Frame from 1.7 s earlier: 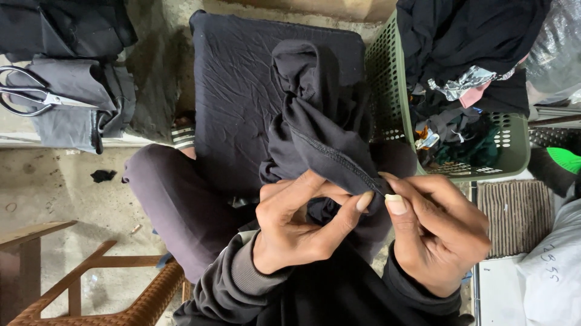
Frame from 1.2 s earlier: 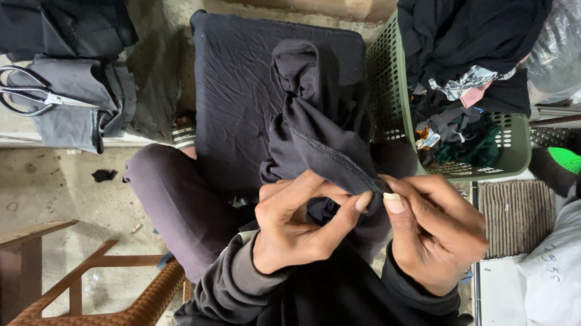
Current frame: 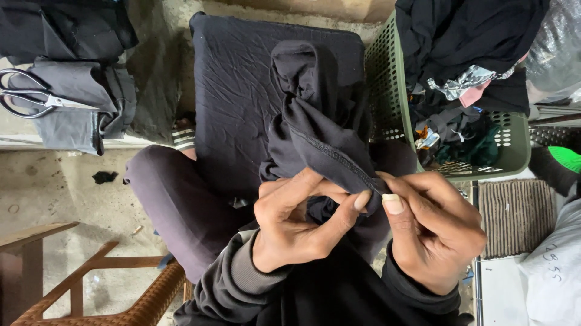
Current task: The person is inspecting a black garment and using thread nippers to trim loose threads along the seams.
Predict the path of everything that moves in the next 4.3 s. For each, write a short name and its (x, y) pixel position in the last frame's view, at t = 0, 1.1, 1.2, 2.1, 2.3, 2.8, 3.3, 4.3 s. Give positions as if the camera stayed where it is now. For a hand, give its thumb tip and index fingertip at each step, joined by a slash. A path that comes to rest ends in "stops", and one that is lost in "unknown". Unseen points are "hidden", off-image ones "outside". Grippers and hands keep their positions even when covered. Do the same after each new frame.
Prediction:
left hand: (365, 194)/(350, 199) (366, 197)/(351, 200) (366, 199)/(355, 200) (368, 197)/(357, 201) (371, 198)/(358, 200) (369, 200)/(364, 191) (370, 199)/(362, 196) (372, 203)/(365, 196)

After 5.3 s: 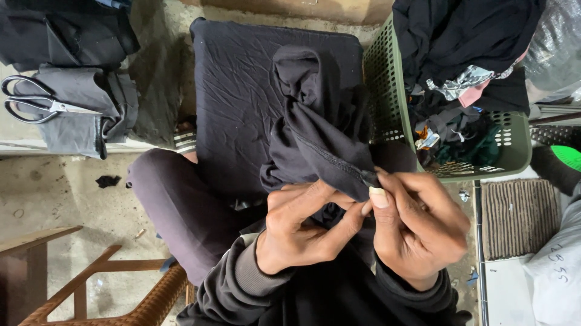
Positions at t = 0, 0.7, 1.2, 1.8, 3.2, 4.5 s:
thread nippers: (375, 182) (380, 184) (394, 188) (406, 192) (419, 187) (418, 179)
left hand: (368, 202)/(362, 196) (371, 203)/(359, 205) (375, 210)/(356, 215) (371, 208)/(359, 211) (347, 179)/(332, 191) (362, 196)/(340, 162)
right hand: (380, 187)/(376, 178) (386, 186)/(382, 180) (395, 196)/(390, 177) (373, 166)/(380, 177) (391, 187)/(400, 163) (412, 191)/(394, 158)

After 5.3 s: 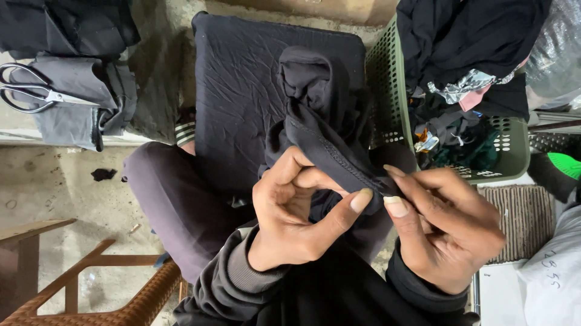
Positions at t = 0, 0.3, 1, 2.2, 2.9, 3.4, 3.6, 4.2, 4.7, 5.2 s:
right hand: (396, 191)/(400, 167) (393, 194)/(396, 177) (393, 193)/(391, 179) (391, 193)/(392, 169) (389, 188)/(386, 176) (390, 189)/(387, 171) (390, 188)/(387, 176) (386, 191)/(390, 169) (387, 189)/(391, 171) (391, 184)/(392, 177)

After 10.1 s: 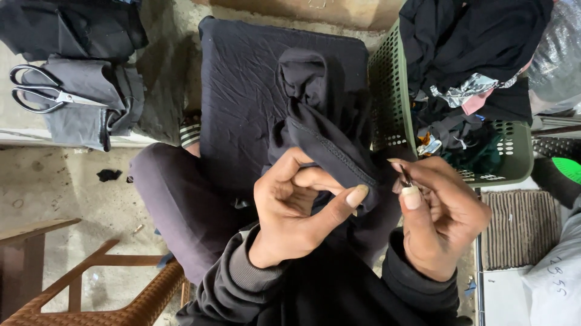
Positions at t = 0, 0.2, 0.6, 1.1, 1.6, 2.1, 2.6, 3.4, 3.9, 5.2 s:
thread nippers: (405, 179) (409, 190) (394, 184) (388, 179) (385, 180) (386, 180) (393, 182) (387, 186) (380, 197) (408, 187)
left hand: (361, 194)/(335, 173) (362, 197)/(336, 176) (370, 198)/(330, 198) (371, 196)/(336, 193) (370, 198)/(344, 191) (371, 197)/(343, 189) (372, 199)/(344, 193) (357, 184)/(337, 129) (319, 157)/(311, 136) (342, 160)/(319, 122)
right hand: (406, 189)/(406, 166) (399, 193)/(404, 167) (389, 188)/(402, 167) (389, 184)/(398, 167) (390, 187)/(395, 170) (389, 184)/(395, 171) (400, 186)/(402, 174) (363, 167)/(369, 179) (358, 186)/(365, 192) (377, 175)/(382, 187)

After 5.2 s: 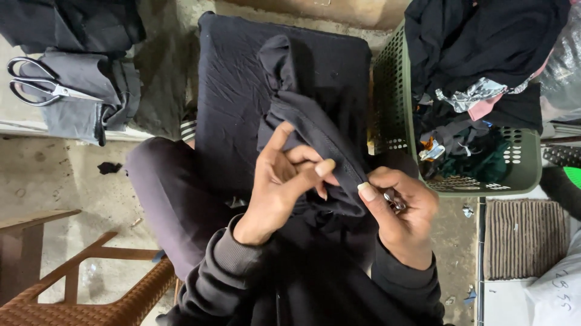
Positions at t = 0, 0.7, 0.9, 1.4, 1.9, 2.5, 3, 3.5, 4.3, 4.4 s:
black garment: (315, 131) (303, 127) (307, 130) (309, 130) (310, 132) (307, 135) (305, 134) (308, 134) (303, 134) (303, 134)
thread nippers: (394, 200) (394, 205) (400, 206) (403, 200) (395, 206) (418, 214) (416, 215) (413, 222) (414, 240) (414, 239)
left hand: (326, 168)/(304, 127) (342, 189)/(309, 115) (349, 194)/(313, 116) (343, 196)/(311, 114) (348, 197)/(316, 118) (343, 212)/(319, 122) (345, 211)/(313, 121) (354, 214)/(317, 124) (350, 216)/(295, 112) (348, 216)/(290, 112)
right hand: (362, 185)/(367, 198) (355, 189)/(367, 173) (366, 179)/(369, 184) (376, 194)/(367, 179) (352, 190)/(363, 177) (378, 203)/(371, 203) (377, 206)/(375, 197) (372, 189)/(379, 202) (373, 206)/(374, 210) (373, 205)/(376, 210)

